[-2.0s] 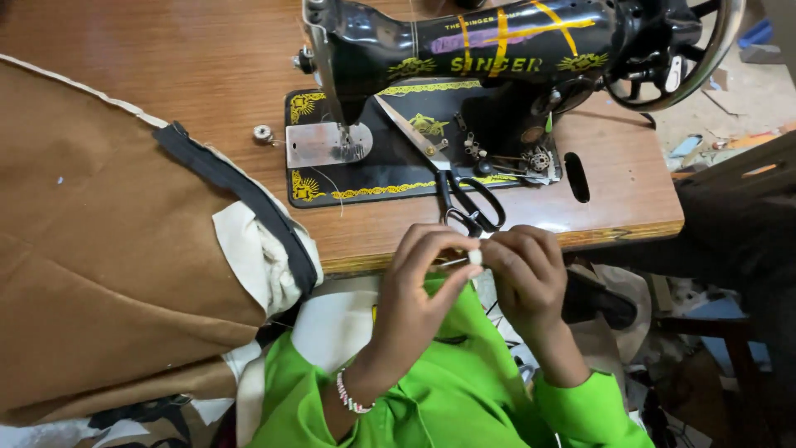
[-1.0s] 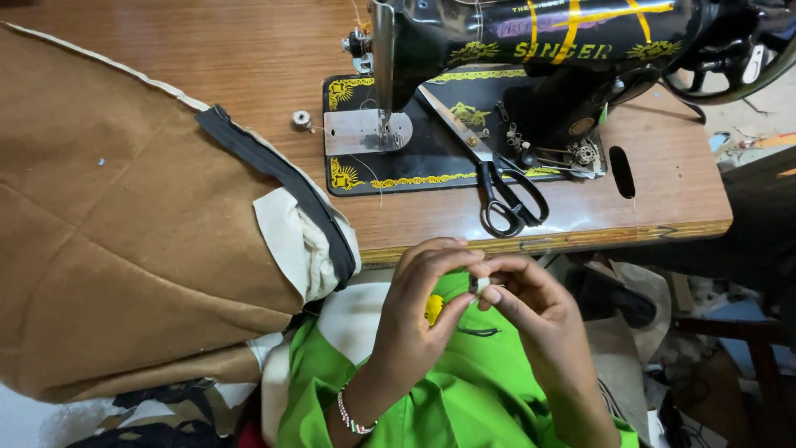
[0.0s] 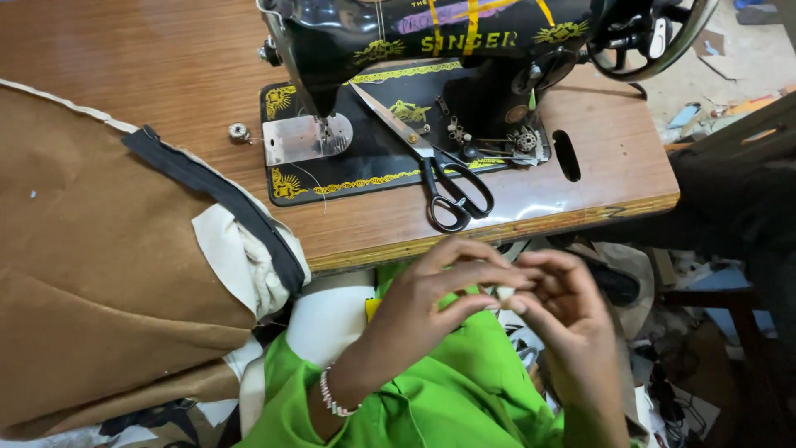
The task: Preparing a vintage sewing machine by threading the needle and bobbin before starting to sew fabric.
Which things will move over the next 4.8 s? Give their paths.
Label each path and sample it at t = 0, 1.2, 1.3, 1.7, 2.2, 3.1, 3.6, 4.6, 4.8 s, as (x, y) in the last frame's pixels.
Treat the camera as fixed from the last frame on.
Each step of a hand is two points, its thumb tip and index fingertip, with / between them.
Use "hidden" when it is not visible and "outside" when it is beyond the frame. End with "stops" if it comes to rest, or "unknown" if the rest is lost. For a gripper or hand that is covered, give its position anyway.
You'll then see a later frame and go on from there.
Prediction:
black-handled scissors: (425, 152) (461, 340) (454, 336) (438, 304) (445, 299) (592, 291) (584, 292) (558, 294) (557, 292)
metal bobbin with white thread: (504, 294) (385, 176) (388, 174) (394, 181) (390, 178) hidden hidden hidden (538, 159)
left hand: (499, 303)/(524, 278) (387, 181)/(390, 170) (391, 180)/(392, 169) (398, 185)/(397, 176) (390, 183)/(390, 176) (532, 159)/(547, 153) (516, 148)/(545, 135) stops
right hand: (511, 302)/(523, 261) (531, 395)/(469, 401) (516, 381)/(460, 377) (476, 339)/(448, 362) (479, 344)/(455, 360) (620, 359)/(553, 353) (613, 356)/(550, 356) (585, 349)/(531, 352) (581, 348)/(529, 349)

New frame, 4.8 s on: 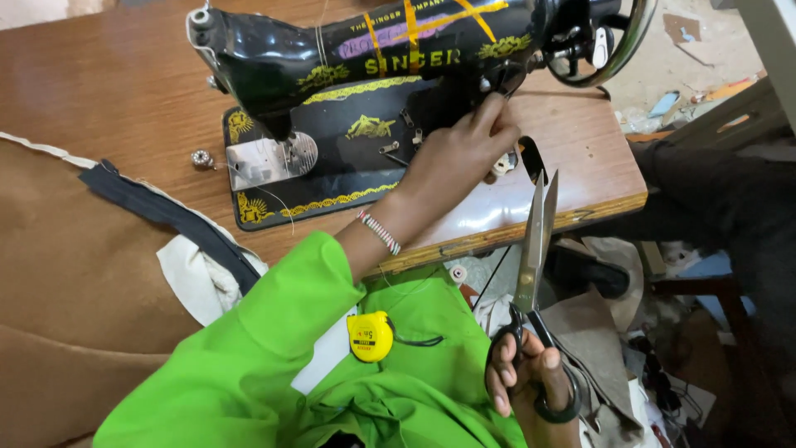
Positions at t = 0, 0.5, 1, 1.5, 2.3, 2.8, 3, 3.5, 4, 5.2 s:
black-handled scissors: (525, 300) (500, 288) (414, 195) (377, 168) stops
perforated metal bobbin: hidden (455, 139) (288, 220) (314, 309) (341, 355) (354, 367) (361, 362) (364, 331) (377, 344) (388, 348)
left hand: (477, 162)/(504, 138) (454, 148)/(464, 130) (285, 230)/(294, 204) (330, 312)/(326, 297) (334, 350)/(343, 341) (336, 367)/(342, 367) (357, 357)/(363, 354) (363, 335)/(367, 330) (375, 339)/(379, 335) (383, 346)/(389, 345)
right hand: (552, 356)/(504, 358) (500, 344)/(485, 347) (429, 246)/(441, 218) (363, 257)/(369, 252) (370, 348)/(373, 349) (366, 363)/(362, 363) (375, 342)/(375, 345) (389, 352)/(388, 354) (400, 343)/(400, 348) (411, 348)/(404, 348)

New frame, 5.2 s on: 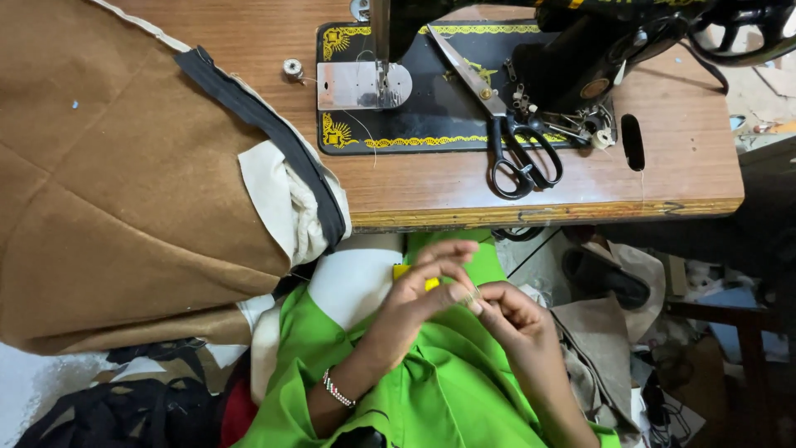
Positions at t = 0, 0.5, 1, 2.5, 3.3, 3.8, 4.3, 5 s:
perforated metal bobbin: (473, 295) (483, 296) (490, 290) (457, 264) (448, 250) (451, 259) (441, 246) (510, 253)
thin metal rod: hidden hidden hidden hidden hidden (511, 121) (484, 226) (531, 262)
left hand: (467, 292)/(471, 293) (479, 296)/(481, 296) (481, 285)/(487, 286) (468, 279)/(458, 261) (445, 263)/(442, 247) (446, 268)/(447, 255) (442, 257)/(441, 241) (512, 268)/(507, 231)
right hand: (479, 303)/(470, 302) (489, 290)/(483, 290) (493, 288)/(486, 288) (477, 284)/(475, 288) (525, 184)/(554, 161) (519, 135)/(524, 121) (507, 247)/(501, 231) (564, 276)/(547, 268)

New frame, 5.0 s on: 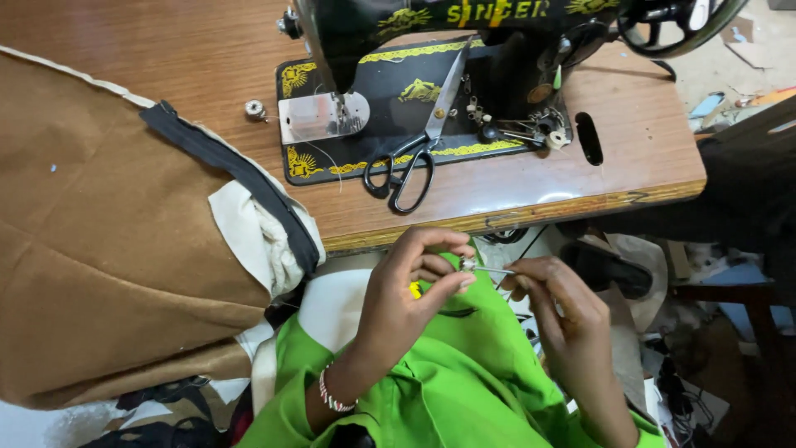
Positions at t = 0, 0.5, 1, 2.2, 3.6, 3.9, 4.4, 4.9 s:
perforated metal bobbin: (468, 264) (547, 246) (619, 179) (664, 70) stops
thin metal rod: (493, 270) (566, 252) hidden (650, 69) (645, 69) stops
left hand: (472, 278)/(462, 243) (554, 260)/(547, 219) (620, 235)/(589, 139) (630, 178)/(624, 201) (630, 176)/(623, 202) stops
right hand: (524, 280)/(509, 274) (591, 260)/(574, 256) (641, 181)/(628, 181) (690, 66)/(667, 71) (685, 67)/(664, 78) stops

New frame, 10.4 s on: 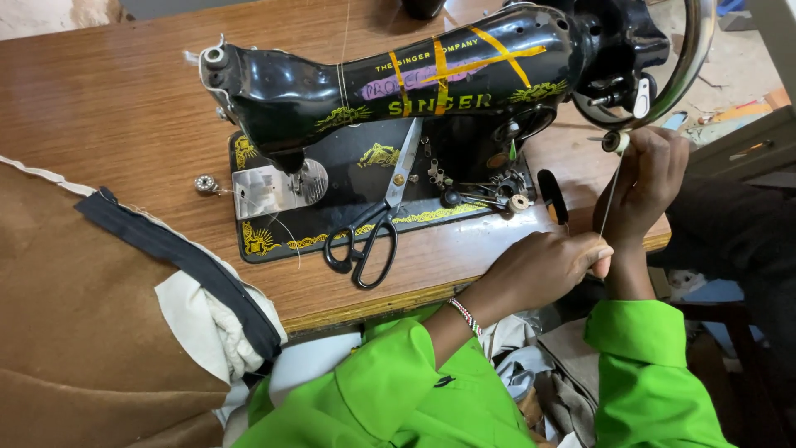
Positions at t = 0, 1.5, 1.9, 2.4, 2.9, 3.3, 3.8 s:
black-handled scissors: (392, 199) (392, 199) (392, 199) (392, 199) (392, 199) (392, 199) (412, 202)
perforated metal bobbin: (616, 142) (614, 142) (615, 143) (485, 280) (402, 342) (356, 350) (321, 358)
thin metal rod: (601, 138) (599, 140) (602, 140) (471, 285) hidden hidden hidden
left hand: (591, 255)/(594, 274) (598, 249)/(598, 272) (587, 260)/(597, 271) (491, 327)/(468, 271) (412, 345)/(421, 327) (347, 353)/(368, 328) (318, 368)/(323, 350)
right hand: (646, 144)/(627, 158) (645, 144)/(626, 160) (641, 143)/(621, 154) (508, 287)/(501, 279) (526, 192)/(523, 180) (390, 273)/(383, 248) (420, 270)/(431, 237)

